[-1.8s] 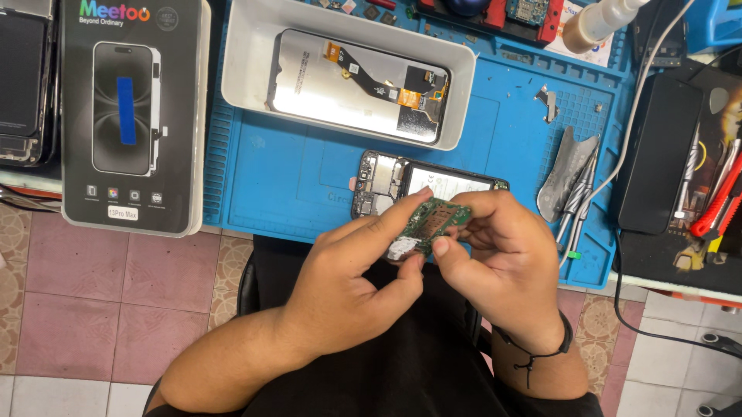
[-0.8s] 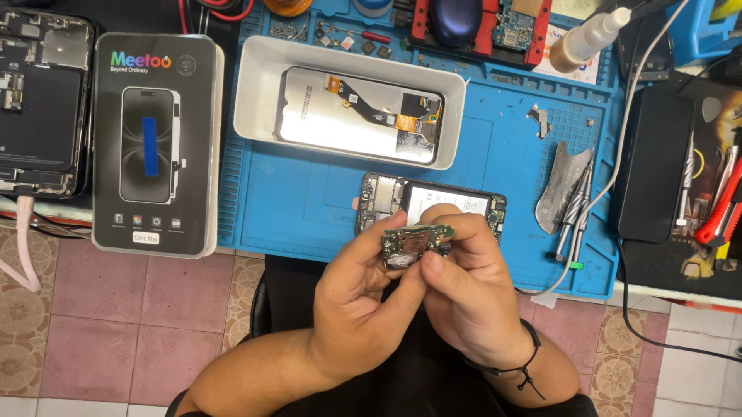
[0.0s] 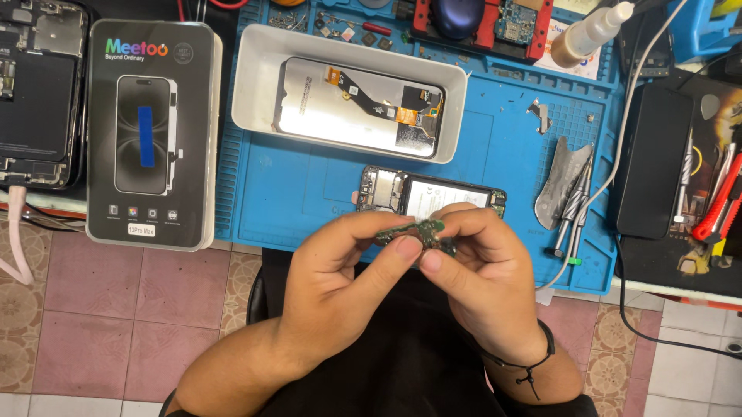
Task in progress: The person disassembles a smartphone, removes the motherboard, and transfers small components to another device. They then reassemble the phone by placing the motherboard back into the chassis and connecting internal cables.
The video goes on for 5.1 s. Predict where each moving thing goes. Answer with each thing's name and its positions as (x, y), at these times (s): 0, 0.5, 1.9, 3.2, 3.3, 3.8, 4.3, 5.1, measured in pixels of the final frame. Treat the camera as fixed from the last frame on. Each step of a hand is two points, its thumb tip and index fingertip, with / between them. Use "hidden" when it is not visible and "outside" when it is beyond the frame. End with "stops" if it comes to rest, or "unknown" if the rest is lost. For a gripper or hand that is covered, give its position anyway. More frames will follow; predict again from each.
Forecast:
green phone motherboard: (415, 235) (405, 247) (396, 242) (404, 258) (400, 252) (403, 236) (406, 230) (449, 278)
left hand: (409, 254)/(412, 224) (391, 239)/(403, 221) (405, 246)/(402, 204) (415, 267)/(418, 223) (409, 259)/(411, 217) (396, 233)/(411, 196) (402, 231)/(413, 198) (449, 323)/(458, 318)
right hand: (429, 258)/(441, 236) (443, 269)/(444, 228) (448, 268)/(460, 228) (445, 262)/(456, 250) (462, 257)/(473, 235) (613, 235)/(616, 224) (629, 218)/(635, 206) (490, 297)/(494, 275)

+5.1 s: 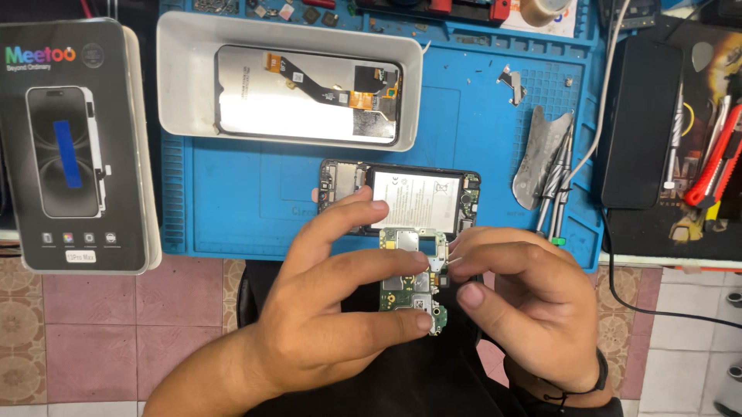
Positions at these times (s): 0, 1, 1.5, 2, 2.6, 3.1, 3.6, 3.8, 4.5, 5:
green phone motherboard: (414, 278) (361, 248) (375, 246) (379, 249) (361, 224) (272, 203) (290, 205) (297, 207) (307, 219) (307, 222)
left hand: (418, 325)/(423, 322) (364, 266)/(343, 220) (374, 259)/(360, 206) (377, 260)/(366, 205) (335, 218)/(339, 184) (275, 212)/(249, 184) (301, 219)/(288, 193) (308, 221)/(298, 197) (313, 232)/(298, 209) (315, 236)/(295, 215)
right hand: (464, 289)/(466, 267) (453, 282)/(462, 258) (427, 247)/(430, 209) (433, 254)/(434, 240) (476, 226)/(474, 200) (470, 122)/(482, 112) (246, 98)/(219, 82) (262, 98)/(241, 89) (259, 134)/(241, 100) (255, 127)/(252, 111)

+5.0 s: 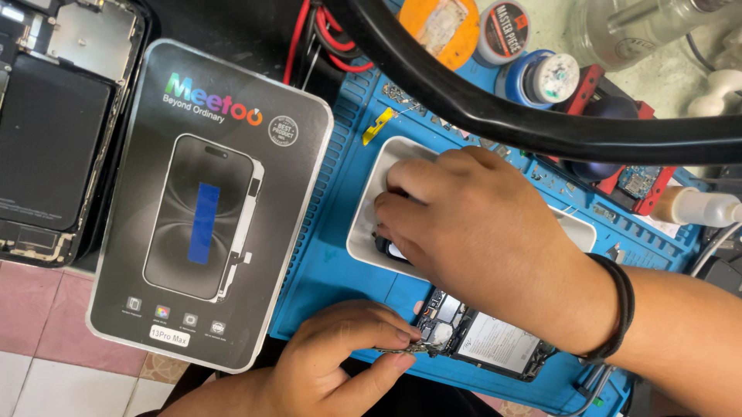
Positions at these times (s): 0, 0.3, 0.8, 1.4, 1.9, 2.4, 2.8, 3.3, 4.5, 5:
green phone motherboard: (405, 347) (395, 342) (381, 316) (386, 313) (421, 345) (465, 376) outside (413, 400) (378, 360) (427, 408)
left hand: (404, 360)/(399, 341) (396, 358)/(388, 332) (376, 333)/(362, 297) (385, 331)/(370, 303) (406, 375)/(411, 393) outside/(394, 336) outside/(439, 302) outside/(423, 321) (340, 391)/(390, 302) outside/(430, 352)
right hand: (390, 239)/(398, 226) (387, 233)/(392, 222) (374, 233)/(395, 216) (365, 214)/(381, 200) (459, 290)/(456, 259) (496, 382)/(487, 347) outside (408, 253)/(402, 238) (461, 300)/(444, 278) (556, 400)/(540, 383)

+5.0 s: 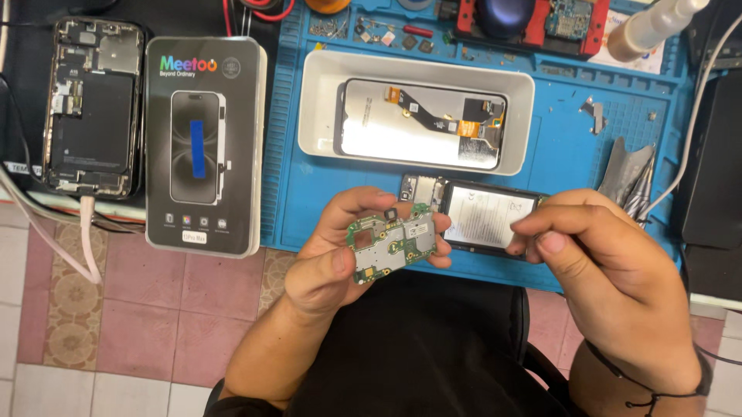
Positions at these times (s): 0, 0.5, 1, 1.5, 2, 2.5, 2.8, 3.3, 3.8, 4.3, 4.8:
green phone motherboard: (392, 242) (417, 254) (445, 237) (465, 232) (469, 226) (465, 221) (458, 216) (466, 243) (460, 246) (456, 246) (454, 249)
left hand: (342, 255)/(385, 198) (384, 288)/(409, 187) (427, 275)/(437, 186) (458, 265)/(455, 185) (466, 263)/(451, 189) (469, 254)/(447, 194) (464, 252)/(436, 192) (464, 280)/(442, 205) (459, 283)/(449, 227) (460, 285)/(444, 227) (461, 290)/(442, 237)
right hand: (547, 242)/(527, 232) (519, 289)/(515, 275) (475, 300)/(482, 283) (470, 284)/(479, 267) (477, 277)/(491, 263) (481, 276)/(492, 259) (471, 281)/(487, 259) (482, 290)/(492, 273) (472, 305)/(481, 280) (466, 303)/(480, 279) (458, 297)/(483, 286)

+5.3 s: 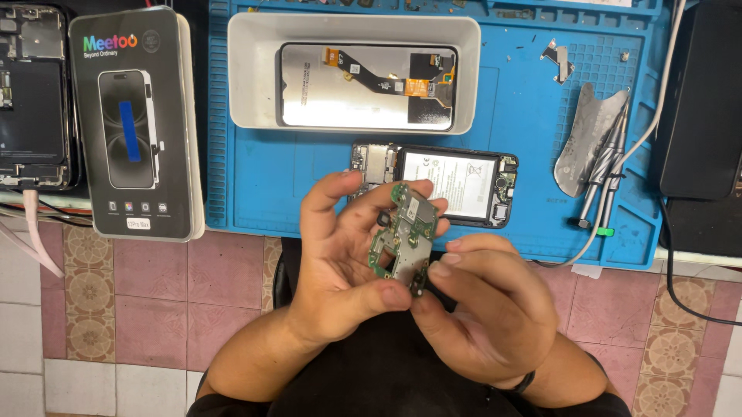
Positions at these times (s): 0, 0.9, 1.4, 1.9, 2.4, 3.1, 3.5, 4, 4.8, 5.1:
green phone motherboard: (402, 237) (373, 235) (337, 204) (339, 204) (374, 221) (387, 197) (388, 196) (387, 194) (387, 192) (386, 199)
phone display panel: (369, 87) (369, 87) (362, 84) (374, 86) (359, 96) (391, 90) (407, 102) (420, 115) (423, 107) (450, 79)
black phone back cover: (278, 85) (278, 85) (278, 85) (278, 85) (278, 93) (306, 77) (320, 90) (334, 106) (341, 90) (444, 12)
white plastic tray: (354, 74) (354, 74) (354, 74) (354, 74) (354, 74) (358, 70) (373, 67) (385, 77) (401, 79) (398, 79)
left hand: (403, 293)/(356, 175) (363, 301)/(330, 159) (310, 250)/(319, 121) (314, 250)/(336, 124) (359, 277)/(368, 138) (376, 252)/(388, 136) (375, 251)/(383, 133) (379, 252)/(389, 137) (385, 250)/(381, 135) (379, 259)/(380, 142)
right hand: (410, 293)/(441, 270) (397, 292)/(416, 266) (419, 85)/(408, 53) (422, 126)/(410, 58) (309, 67)/(292, 58) (313, 61)/(317, 37) (314, 60)/(326, 31) (323, 77)/(339, 52) (359, 84)/(363, 61) outside

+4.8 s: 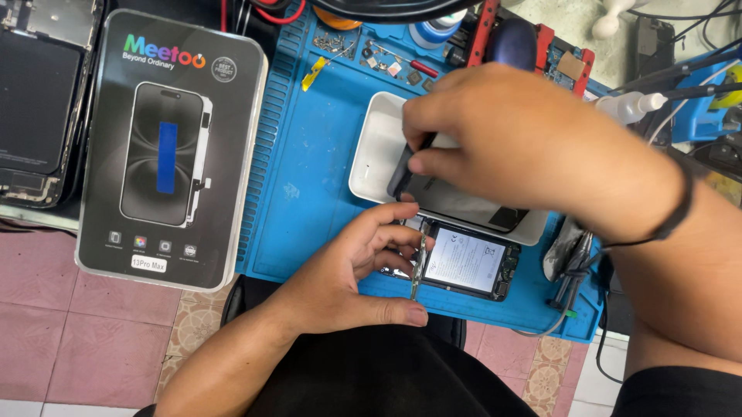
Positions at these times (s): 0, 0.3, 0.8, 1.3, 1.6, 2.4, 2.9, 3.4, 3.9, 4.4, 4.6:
green phone motherboard: (420, 264) (417, 270) (413, 282) (422, 286) (423, 279) (411, 271) (409, 270) (397, 280) (403, 285) stops
phone display panel: (466, 197) (511, 191) (511, 166) (511, 257) (497, 247) (504, 234) (504, 234) (504, 234) (504, 234) (472, 232) (479, 234)
black phone back cover: (408, 171) (538, 152) (554, 141) (542, 207) (535, 194) (441, 108) (423, 136) (443, 205) (361, 180) stops
left hand: (415, 321)/(416, 207) (408, 328)/(413, 212) (403, 340)/(410, 215) (415, 347)/(425, 226) (418, 340)/(424, 222) (405, 333)/(413, 219) (399, 329)/(415, 224) (386, 329)/(400, 215) (382, 334)/(380, 210) (376, 335)/(378, 226) (377, 335)/(379, 222)
right hand: (421, 167)/(427, 146) (554, 145)/(551, 120) (613, 140)/(623, 118) (620, 246)/(639, 225) (612, 229)/(641, 209) (466, 97)/(479, 74) (464, 109)/(471, 90) (465, 209)/(483, 194) (505, 161)/(501, 137) (461, 157)/(458, 155) (475, 165)/(479, 161)

